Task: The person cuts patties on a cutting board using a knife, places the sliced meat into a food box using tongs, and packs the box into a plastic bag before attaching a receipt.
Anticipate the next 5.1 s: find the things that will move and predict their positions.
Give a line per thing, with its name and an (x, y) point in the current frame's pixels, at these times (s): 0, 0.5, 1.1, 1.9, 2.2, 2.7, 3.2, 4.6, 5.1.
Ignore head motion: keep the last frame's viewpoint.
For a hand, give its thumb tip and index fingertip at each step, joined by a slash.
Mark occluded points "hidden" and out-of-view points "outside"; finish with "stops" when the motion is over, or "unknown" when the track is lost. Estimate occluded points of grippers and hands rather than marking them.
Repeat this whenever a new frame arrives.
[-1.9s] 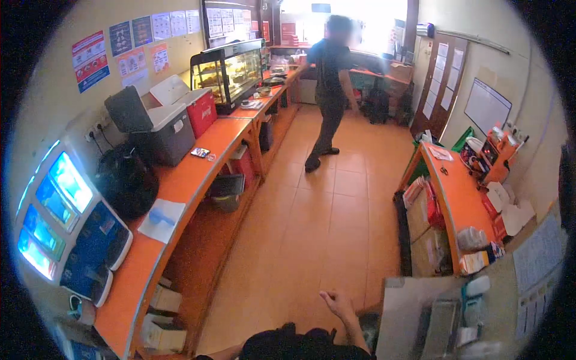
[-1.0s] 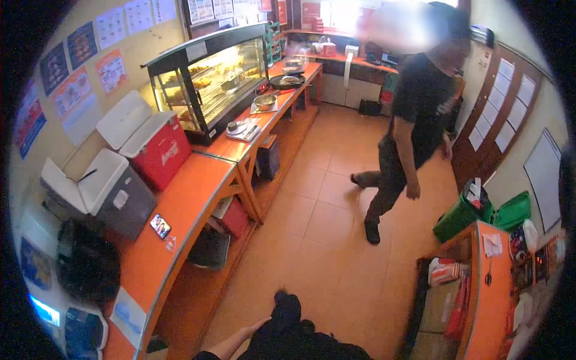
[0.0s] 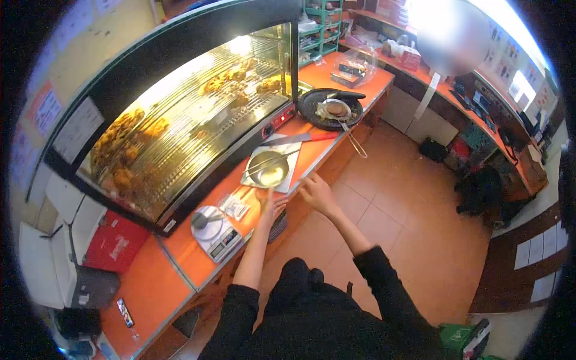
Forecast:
small steel bowl: (268, 169) (269, 172) (217, 194) (195, 265) (187, 264) stops
metal tongs: (267, 163) (263, 162) (349, 110) (349, 106) (344, 109) (290, 157) (316, 133) (297, 145) (307, 150)
brown meat patty: (336, 108) (336, 108) (336, 108) (339, 104) (327, 99) (272, 155) (267, 154) stops
brown meat patty: hidden hidden hidden hidden (339, 114) (339, 114) (339, 114) (280, 147) (280, 153)
left hand: (271, 187)/(270, 188) (267, 186)/(274, 187) (230, 212)/(231, 212) (196, 268)/(195, 268) (197, 271)/(197, 271) (215, 250)/(205, 251) (271, 184)/(254, 185) stops
right hand: (303, 191)/(301, 180) (283, 154)/(279, 147) (364, 111)/(360, 105) (364, 107)/(364, 104) (357, 109)/(358, 109) (303, 148)/(304, 149) (324, 124)/(322, 122) (314, 134)/(315, 135) (318, 137)/(320, 137)

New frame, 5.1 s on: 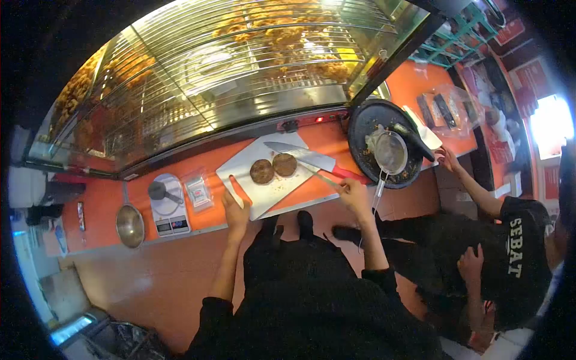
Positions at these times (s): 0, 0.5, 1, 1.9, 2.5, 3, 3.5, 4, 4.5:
metal tongs: (320, 177) (373, 149) (372, 155) stops
red-handled knife: (320, 161) (320, 161) (311, 164) (287, 179) (289, 188) (294, 182) (285, 186) (279, 195) (275, 186)
left hand: (245, 200)/(227, 187) (245, 202)/(228, 190) (237, 203)/(219, 190) (259, 162)/(269, 146) (261, 164)/(274, 150) (263, 164)/(278, 150) (256, 165)/(269, 150) (251, 170)/(264, 156) (245, 164)/(255, 149)
right hand: (340, 187)/(343, 187) (363, 165)/(369, 162) (330, 178)/(335, 174) (298, 193)/(306, 207) (300, 198)/(302, 214) (302, 196)/(310, 209) (297, 204)/(302, 219) (284, 207)/(294, 221) (281, 205)/(289, 217)

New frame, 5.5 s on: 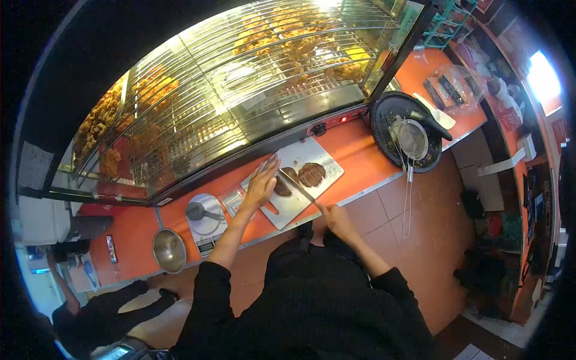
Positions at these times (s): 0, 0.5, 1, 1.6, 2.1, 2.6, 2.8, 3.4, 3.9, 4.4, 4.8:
red-handled knife: (304, 192) (308, 190) (297, 200) (295, 202) (294, 201) (294, 200) (295, 195) (294, 195) (297, 196) stops
left hand: (276, 179)/(279, 161) (279, 173)/(285, 158) (268, 185)/(271, 169) (268, 185)/(271, 168) (265, 181)/(268, 166) (261, 182)/(266, 167) (262, 178)/(267, 164) (266, 185)/(265, 165) stops
right hand: (321, 210)/(324, 209) (320, 201)/(329, 212) (311, 217)/(320, 222) (307, 213)/(319, 224) (306, 210)/(317, 222) (303, 210)/(315, 217) (303, 206)/(310, 215) (307, 211)/(318, 222) stops

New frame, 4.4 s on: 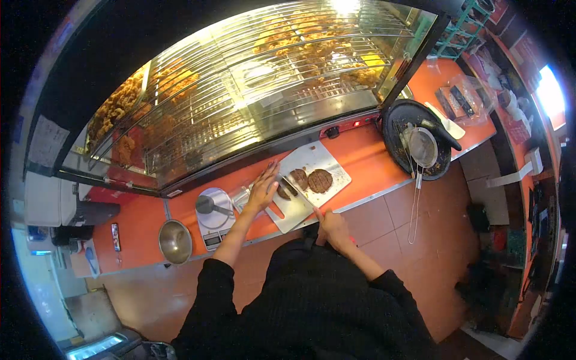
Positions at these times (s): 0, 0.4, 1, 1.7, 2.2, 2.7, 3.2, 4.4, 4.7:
red-handled knife: (306, 200) (305, 200) (305, 196) (342, 168) stops
white, orange and green paper food box: (447, 122) (447, 122) (447, 122) (447, 122) (447, 122) (447, 122) (447, 122) (319, 198) (281, 248)
left hand: (277, 183)/(278, 165) (278, 183)/(280, 165) (278, 179)/(281, 161) (263, 222)/(257, 211) (264, 223)/(251, 215) (264, 224)/(250, 217) (262, 218)/(252, 215) (352, 189)/(349, 184) (287, 253)/(285, 239)
right hand: (316, 210)/(328, 219) (315, 209)/(327, 220) (316, 205)/(325, 215) (354, 180)/(366, 183) (290, 179)/(284, 175) (296, 171)/(298, 166) (486, 246)/(478, 235) (409, 156)/(413, 143) (419, 157)/(420, 145)

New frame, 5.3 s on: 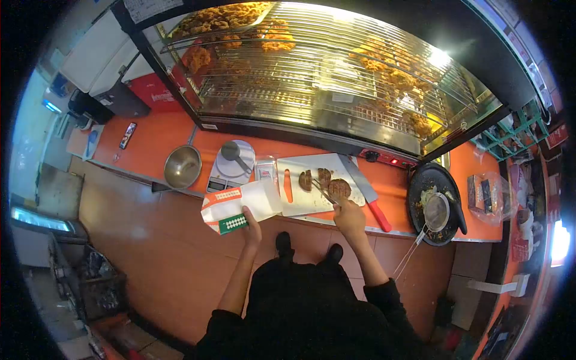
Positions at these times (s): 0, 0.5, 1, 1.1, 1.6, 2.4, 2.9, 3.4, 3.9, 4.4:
metal tongs: (324, 192) (320, 193) (322, 192) (322, 192) (308, 199) (297, 200) (340, 191) (317, 193) (327, 190) (348, 206)
brown meat patty: (314, 179) (314, 179) (314, 179) (314, 179) (314, 179) (314, 179) (314, 179) (296, 187) (288, 191) (290, 193)
white, orange and green paper food box: (242, 206) (248, 202) (252, 199) (253, 198) (258, 191) (258, 196) (265, 192) stops
left hand: (244, 208)/(248, 202) (245, 201)/(248, 197) (251, 200)/(255, 196) (253, 199)/(257, 196) (254, 194)/(262, 189) (250, 198)/(259, 194) (259, 195)/(269, 189) (264, 192)/(274, 185) (260, 195)/(269, 189) (262, 197)/(272, 189)
right hand: (335, 206)/(342, 206) (324, 208)/(332, 208) (332, 212)/(338, 208) (332, 211)/(337, 207) (323, 212)/(330, 212) (319, 215)/(325, 213) (353, 200)/(358, 205) (342, 204)/(345, 206) (338, 207)/(344, 208) (351, 215)/(356, 219)

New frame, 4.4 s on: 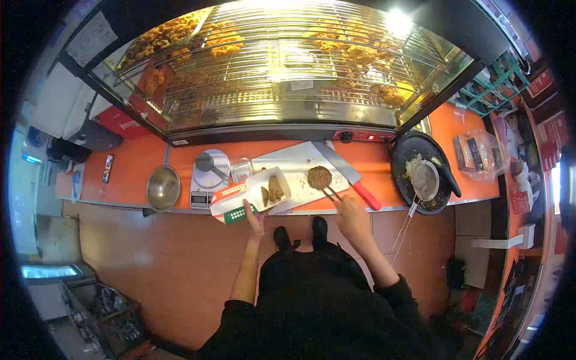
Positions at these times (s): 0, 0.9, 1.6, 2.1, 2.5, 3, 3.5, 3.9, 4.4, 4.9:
metal tongs: (330, 193) (308, 192) (307, 191) (331, 189) (307, 195) (336, 187) (320, 180) (326, 169) (337, 168) (337, 168)
brown meat patty: (273, 190) (276, 189) (273, 189) (275, 191) (275, 190) (277, 191) (279, 189) (297, 187) (482, 227) (489, 195)
brown meat patty: (320, 177) (320, 177) (320, 177) (320, 177) (320, 177) (326, 176) (289, 186) (303, 185) (479, 224) (488, 192)
white, orange and green paper food box: (251, 195) (257, 192) (256, 191) (259, 191) (258, 191) (260, 192) (263, 190) (285, 190) (473, 224) (479, 200)
left hand: (243, 201)/(253, 191) (249, 198)/(257, 188) (249, 197)/(256, 188) (251, 197)/(258, 188) (251, 196)/(260, 187) (252, 198)/(259, 190) (253, 196)/(263, 187) (274, 196)/(284, 183) (476, 236)/(479, 209) (481, 211)/(486, 208)
right hand: (333, 203)/(339, 205) (321, 208)/(328, 209) (325, 206)/(329, 205) (342, 206)/(343, 203) (328, 205)/(334, 208) (346, 202)/(346, 202) (332, 201)/(336, 201) (350, 182)/(352, 170) (485, 223)/(477, 220) (483, 187)/(477, 188)

